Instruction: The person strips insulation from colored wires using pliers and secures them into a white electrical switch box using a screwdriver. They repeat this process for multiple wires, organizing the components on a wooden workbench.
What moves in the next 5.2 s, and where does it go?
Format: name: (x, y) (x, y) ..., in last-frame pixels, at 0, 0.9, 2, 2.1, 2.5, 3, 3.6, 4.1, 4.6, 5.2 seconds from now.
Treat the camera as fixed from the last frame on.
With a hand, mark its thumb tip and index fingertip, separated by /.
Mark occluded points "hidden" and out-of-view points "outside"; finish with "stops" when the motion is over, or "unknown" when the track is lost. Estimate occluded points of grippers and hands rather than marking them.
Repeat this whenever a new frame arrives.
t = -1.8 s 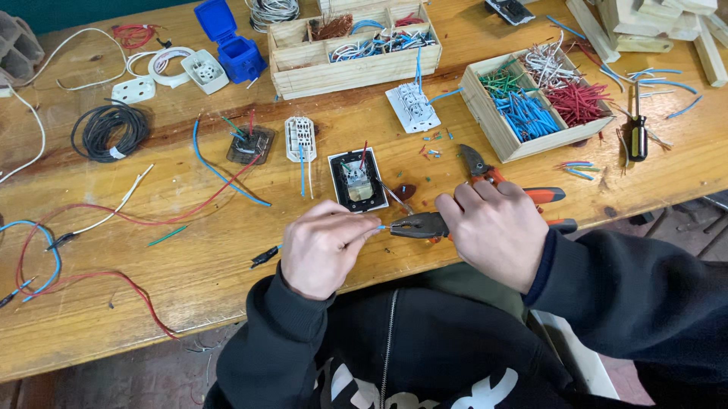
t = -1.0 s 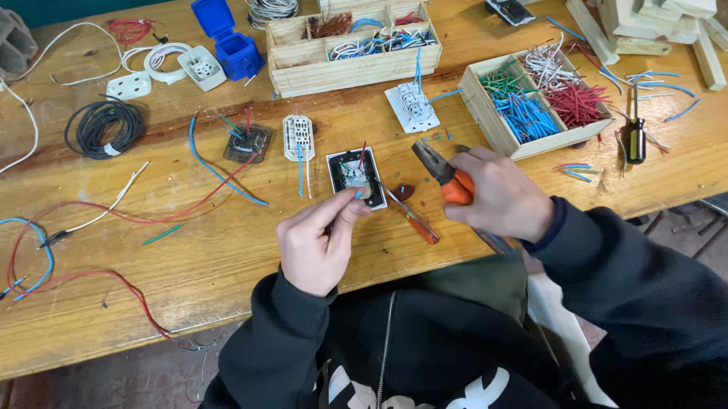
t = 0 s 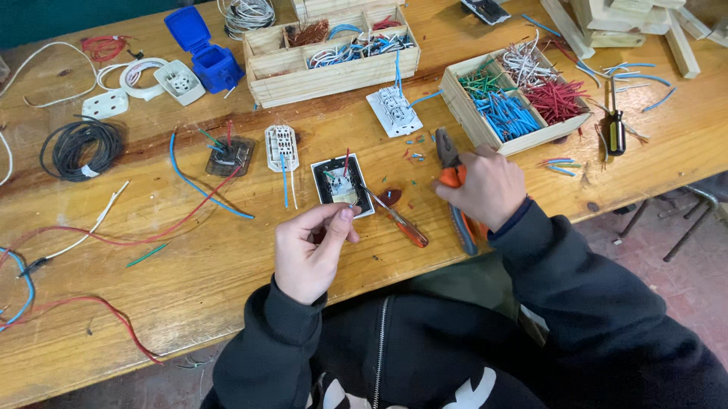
blue wire with black taped splice: (350, 208) (353, 208) (279, 248) (274, 248) (238, 292) (125, 271) (113, 272) stops
orange-handled screwdriver: (399, 220) (399, 220) (399, 220) (399, 220) (399, 220) (399, 220) (399, 220) (394, 220) (390, 220) (412, 201)
short red wire: (347, 162) (347, 162) (347, 162) (347, 162) (347, 162) (347, 162) (347, 162) (347, 162) (347, 162) (356, 176)
left hand: (349, 210)/(360, 211) (351, 209)/(361, 208) (374, 245)/(377, 249) (368, 243)/(374, 244) (332, 276)/(323, 286) (140, 287)/(130, 280) (205, 295)/(179, 284) (283, 259)/(272, 243) (360, 193)/(321, 176) (361, 204)/(328, 183)
right hand: (439, 189)/(461, 171) (433, 192)/(453, 163) (388, 238)/(378, 236) (389, 238)/(378, 237) (339, 286)/(336, 275) (184, 254)/(188, 256) (190, 268)/(189, 254) (331, 228)/(334, 216) (405, 226)/(410, 209) (414, 206)/(407, 191)

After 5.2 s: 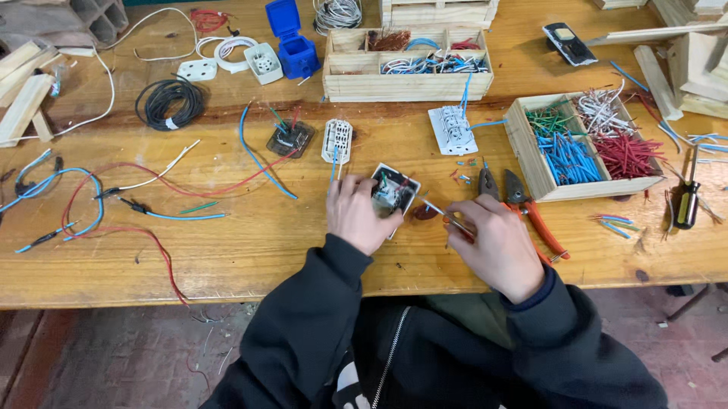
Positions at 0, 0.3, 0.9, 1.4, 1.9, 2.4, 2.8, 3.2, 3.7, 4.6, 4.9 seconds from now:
orange-handled screwdriver: (453, 222) (443, 238) (429, 255) (425, 253) (418, 251) (417, 243) (419, 246) (419, 241) stops
white and black switch box: (389, 195) (381, 217) (377, 225) (375, 221) (376, 221) (372, 216) stops
short red wire: (403, 185) (379, 198) (377, 217) (380, 217) (379, 216) (371, 211) stops
left hand: (400, 213)/(374, 185) (377, 233)/(372, 195) (377, 248)/(380, 207) (374, 242)/(375, 200) (374, 242)/(375, 198) (370, 236)/(370, 198) (371, 237)/(367, 199) (368, 235)/(365, 196) stops
right hand: (451, 229)/(449, 212) (440, 252)/(436, 227) (436, 264)/(423, 255) (429, 259)/(420, 266) (418, 263)/(410, 246) (419, 250)/(412, 242) (422, 249)/(423, 246) (426, 244)/(422, 244) (416, 249)/(422, 227) (417, 242)/(421, 233) (430, 242)/(436, 234)

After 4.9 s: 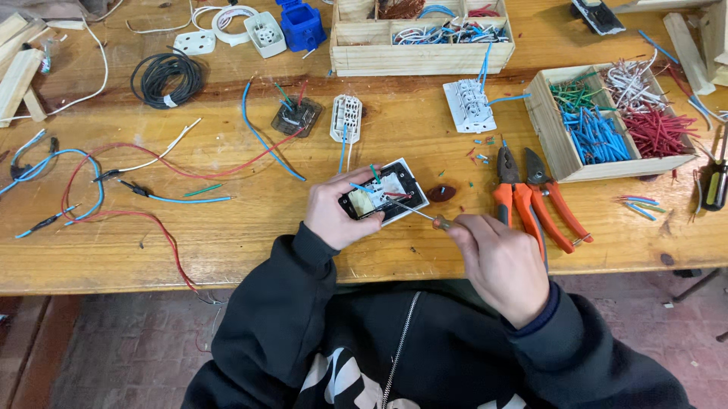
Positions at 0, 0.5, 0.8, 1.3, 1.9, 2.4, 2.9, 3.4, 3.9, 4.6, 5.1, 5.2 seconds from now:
orange-handled screwdriver: (439, 222) (439, 223) (443, 227) (438, 226) (458, 208) (444, 211) hidden hidden hidden (437, 206) stops
white and black switch box: (382, 195) (381, 195) (380, 196) (381, 197) (377, 188) (398, 200) (404, 202) (400, 203) (404, 202) (388, 190) (380, 187) (380, 187)
short red wire: (396, 194) (395, 192) (395, 193) (394, 194) (398, 186) (423, 206) (426, 210) (433, 214) (442, 213) (454, 211) (443, 222) (446, 225)
left hand: (380, 218)/(377, 176) (380, 216)/(377, 174) (378, 216)/(377, 177) (379, 218)/(377, 178) (380, 211)/(372, 169) (406, 222)/(398, 184) (406, 225)/(405, 187) (412, 224)/(406, 188) (411, 223)/(407, 188) (400, 208)/(381, 172) (425, 233)/(414, 183) (421, 232)/(426, 217)
right hand: (452, 226)/(457, 218) (446, 234)/(457, 216) (444, 228)/(445, 218) (446, 231)/(446, 225) (464, 213)/(464, 204) (439, 215)/(441, 199) (432, 219)/(426, 213) (428, 215)/(428, 205) (425, 215)/(417, 214) (437, 212)/(432, 207) (438, 227)/(435, 218) (435, 230)/(433, 221)

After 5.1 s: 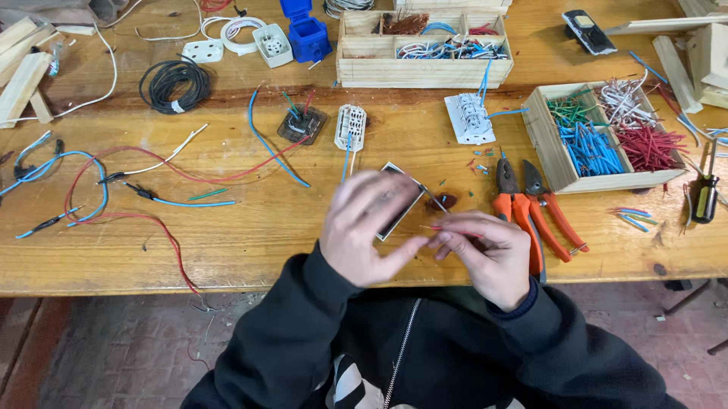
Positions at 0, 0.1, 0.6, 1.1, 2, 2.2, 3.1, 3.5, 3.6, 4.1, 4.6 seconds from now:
short red wire: (446, 229) (450, 232) (436, 235) (441, 236) (424, 238) (426, 238) (426, 249) (421, 253) (420, 253) (421, 246) (426, 244)
left hand: (430, 240)/(420, 191) (426, 239)/(430, 225) (425, 232)/(429, 235) (415, 231)/(415, 234) (413, 241)/(411, 238) (416, 238)/(414, 235) (424, 254)/(423, 250) (416, 258)/(415, 256) (416, 257)/(414, 254) (413, 246)/(412, 245) (413, 243)/(419, 242)
right hand: (441, 235)/(439, 226) (439, 237)/(436, 228) (444, 241)/(439, 236) (434, 242)/(428, 230) (437, 238)/(430, 239) (432, 243)/(429, 236) (433, 248)/(427, 252) (430, 250)/(425, 255) (431, 251)/(425, 253) (443, 247)/(431, 254) (446, 240)/(437, 248)

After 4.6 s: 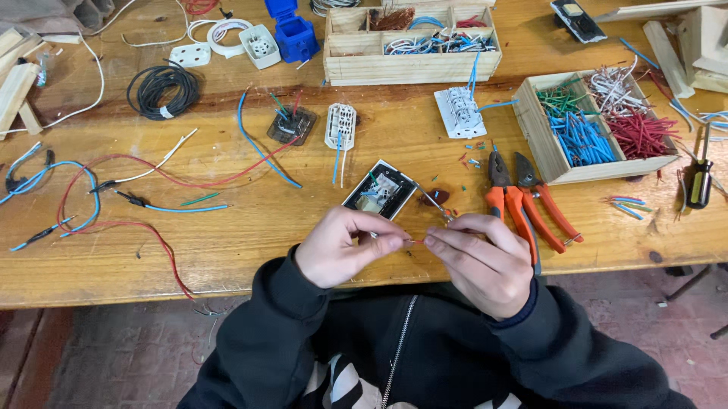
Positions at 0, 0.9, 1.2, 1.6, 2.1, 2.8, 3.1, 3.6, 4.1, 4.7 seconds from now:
short red wire: (417, 241) (418, 242) (412, 242) (415, 240) (415, 240) (418, 236) (423, 231) (428, 235) (488, 240) (627, 188)
left hand: (405, 241)/(411, 239) (411, 241)/(411, 235) (402, 242)/(403, 238) (408, 242)/(409, 236) (406, 237)/(408, 238) (409, 232)/(412, 234) (406, 215)/(410, 215) (419, 233)/(419, 227) (470, 244)/(474, 242) (558, 224)/(555, 189)
right hand: (436, 236)/(427, 245) (425, 244)/(418, 243) (426, 239)/(415, 236) (428, 235)/(420, 238) (425, 240)/(419, 240) (426, 238)/(424, 236) (436, 233)/(426, 233) (444, 235)/(434, 236) (515, 245)/(495, 229) (626, 190)/(621, 186)

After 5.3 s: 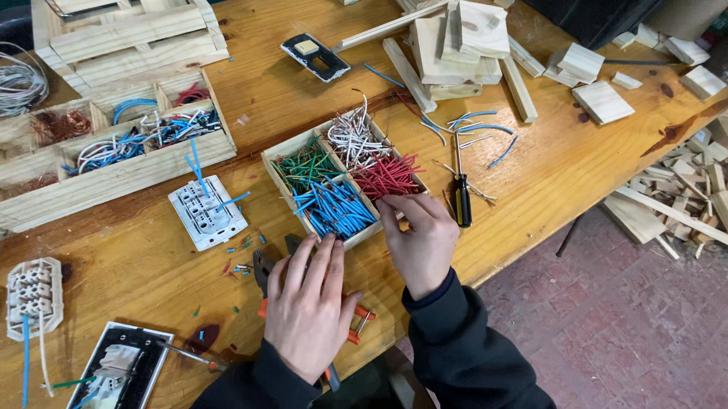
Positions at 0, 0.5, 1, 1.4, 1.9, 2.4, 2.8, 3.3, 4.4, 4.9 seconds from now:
orange-handled screwdriver: (209, 364) (209, 364) (215, 369) (233, 355) (201, 338) (190, 351) outside outside outside outside
white and black switch box: (118, 370) (118, 370) (118, 370) (120, 377) (150, 384) (154, 385) (134, 389) (106, 402) (113, 395) (119, 394)
left hand: (356, 290)/(339, 243) (358, 327)/(336, 286) outside outside outside outside outside outside outside outside
right hand: (382, 198)/(383, 197) (358, 225)/(358, 220) (200, 393)/(216, 383) (223, 387)/(230, 362) (188, 374)/(184, 355) (178, 395)/(168, 373) outside outside outside outside

